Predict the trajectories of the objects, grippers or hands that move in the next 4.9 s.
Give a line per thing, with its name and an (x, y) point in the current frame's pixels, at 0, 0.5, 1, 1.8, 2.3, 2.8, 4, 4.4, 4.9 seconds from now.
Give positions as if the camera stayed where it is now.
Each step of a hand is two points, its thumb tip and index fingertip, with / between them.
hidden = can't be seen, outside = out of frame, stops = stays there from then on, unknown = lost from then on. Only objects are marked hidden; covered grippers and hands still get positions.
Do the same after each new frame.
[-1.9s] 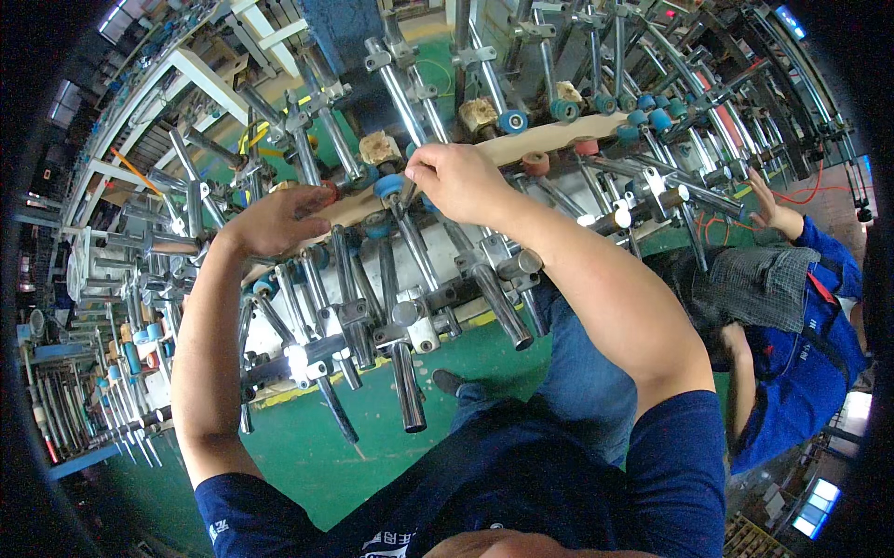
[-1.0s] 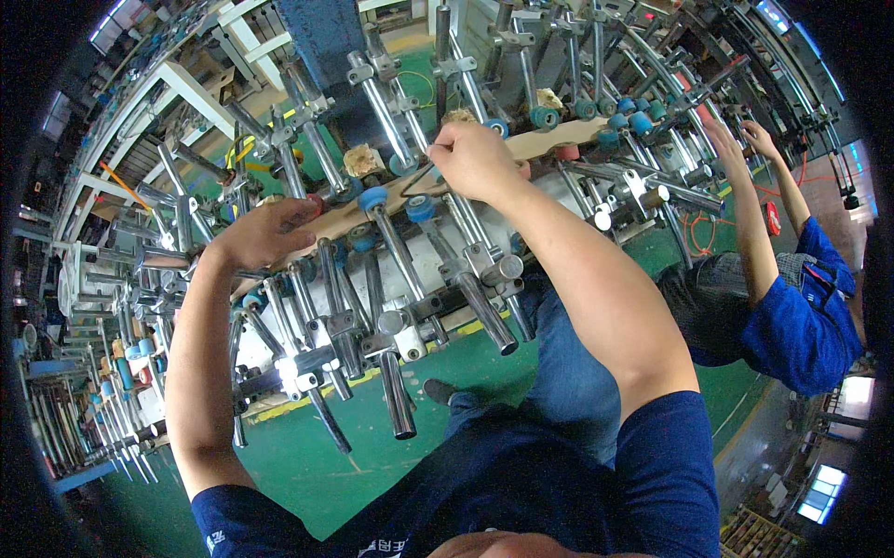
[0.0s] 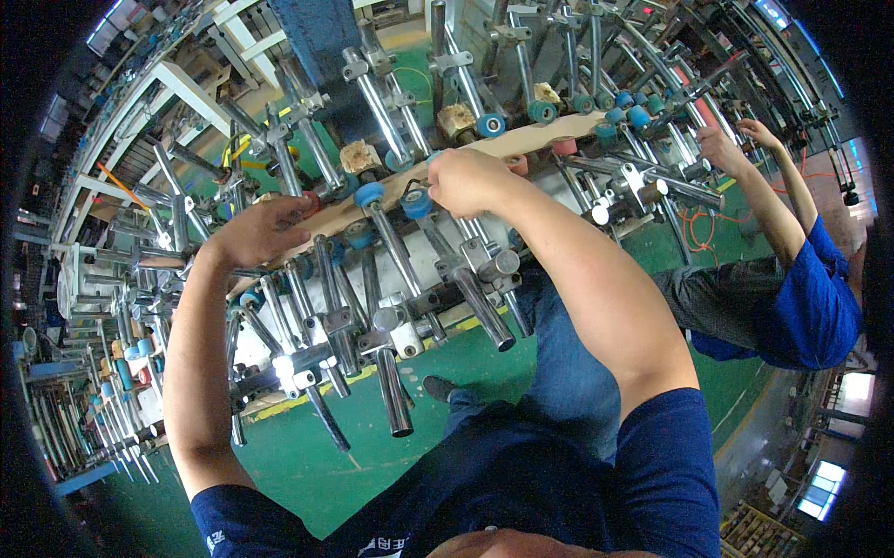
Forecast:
metal hex key: (415, 183) (423, 183) (415, 180) (403, 175) (409, 163) (415, 182) (378, 177) (349, 186) (341, 171)
left hand: (306, 238)/(309, 205) (301, 236)/(308, 208) (301, 231)/(312, 202) (309, 239)/(311, 207) (305, 236)/(310, 208) (302, 238)/(309, 209) (306, 236)/(314, 201) (323, 215)/(329, 178) (316, 199)/(303, 207)
right hand: (439, 192)/(448, 197) (454, 181)/(464, 194) (435, 187)/(441, 187) (425, 162)/(425, 162) (426, 157)/(426, 162) (427, 164)/(428, 167) (392, 172)/(392, 167) (374, 182)/(356, 171) unknown

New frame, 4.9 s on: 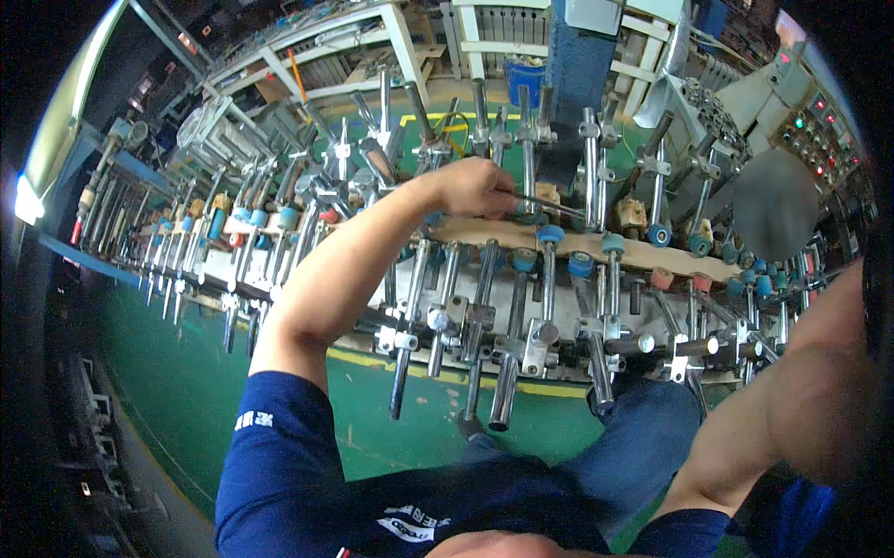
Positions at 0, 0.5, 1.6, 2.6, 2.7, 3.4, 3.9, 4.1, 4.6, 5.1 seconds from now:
metal hex key: (546, 204) hidden (551, 233) (556, 238) (583, 251) hidden hidden hidden hidden (602, 259)
left hand: (517, 212)/(499, 211) (515, 209)/(503, 203) (517, 230)/(506, 226) (517, 227)/(535, 191) (509, 223)/(523, 188) (498, 228)/(511, 206) (494, 229)/(508, 206) (496, 226)/(508, 206) (491, 229)/(506, 208) (497, 232)/(509, 214)

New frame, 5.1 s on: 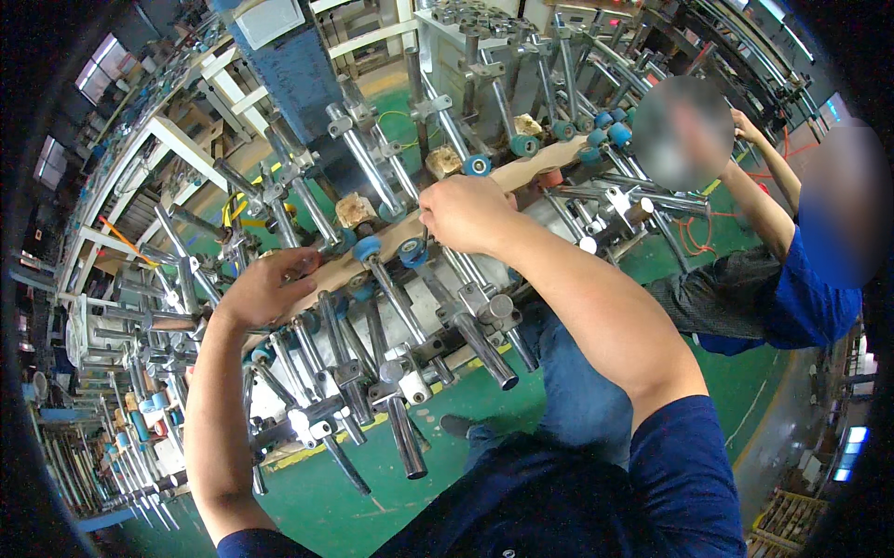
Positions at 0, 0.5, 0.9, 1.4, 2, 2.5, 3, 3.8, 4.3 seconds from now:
metal hex key: (425, 236) (425, 226) (438, 221) hidden hidden hidden hidden hidden hidden
right hand: (426, 222)/(435, 219) (428, 216)/(440, 212) (448, 192)/(458, 189) (452, 187)/(463, 185) (450, 180)/(461, 181) (463, 188)/(468, 186) (453, 187)/(464, 185) (461, 185)/(463, 187) (452, 182)/(464, 186)

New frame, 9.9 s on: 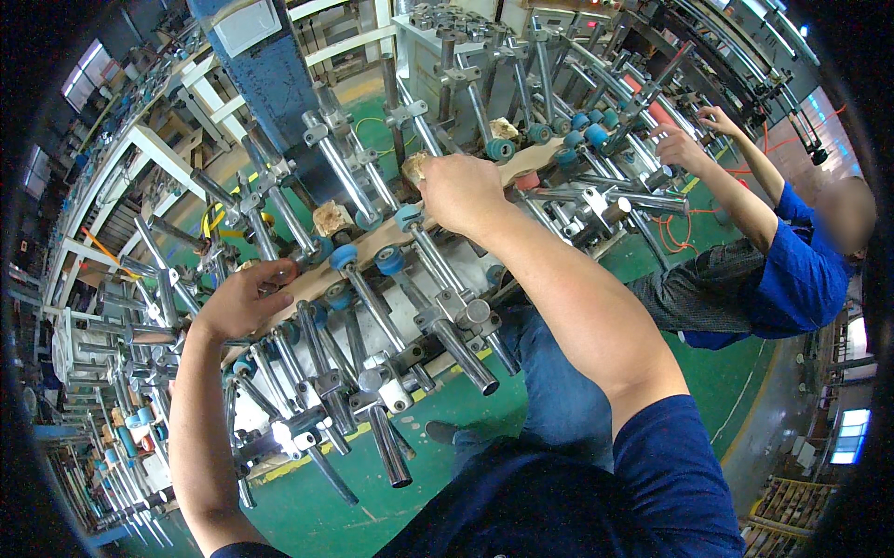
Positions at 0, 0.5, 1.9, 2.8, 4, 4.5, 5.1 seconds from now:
right hand: (423, 187)/(437, 186) (436, 187)/(439, 188) (422, 185)/(430, 186) (421, 184)/(427, 183) (425, 180)/(430, 181) (422, 177)/(429, 179) (400, 216)/(403, 213)

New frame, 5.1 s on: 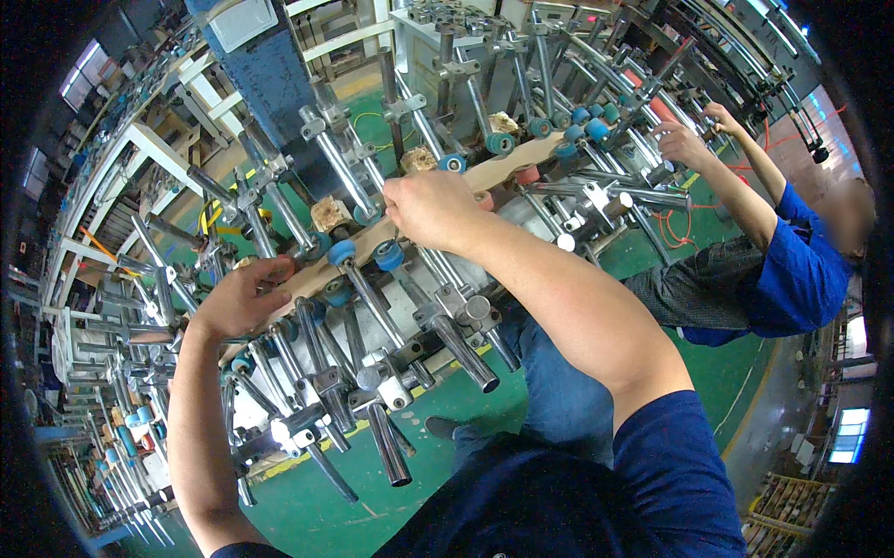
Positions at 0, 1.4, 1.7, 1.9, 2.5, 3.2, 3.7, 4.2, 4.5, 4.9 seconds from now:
left hand: (288, 299)/(291, 265) (297, 288)/(298, 255) (285, 294)/(284, 253) (292, 291)/(293, 264) (284, 286)/(281, 278) (293, 295)/(293, 271) (286, 287)/(287, 273) (275, 270)/(273, 272) (263, 257)/(259, 259) (277, 268)/(274, 269)
right hand: (399, 212)/(402, 208) (373, 238)/(374, 230) (329, 287)/(328, 273) (319, 310)/(327, 297) (311, 308)/(330, 293) (314, 307)/(321, 294) (318, 309)/(306, 295) (317, 312)/(310, 301) (326, 311)/(318, 301) (318, 313)/(314, 302)

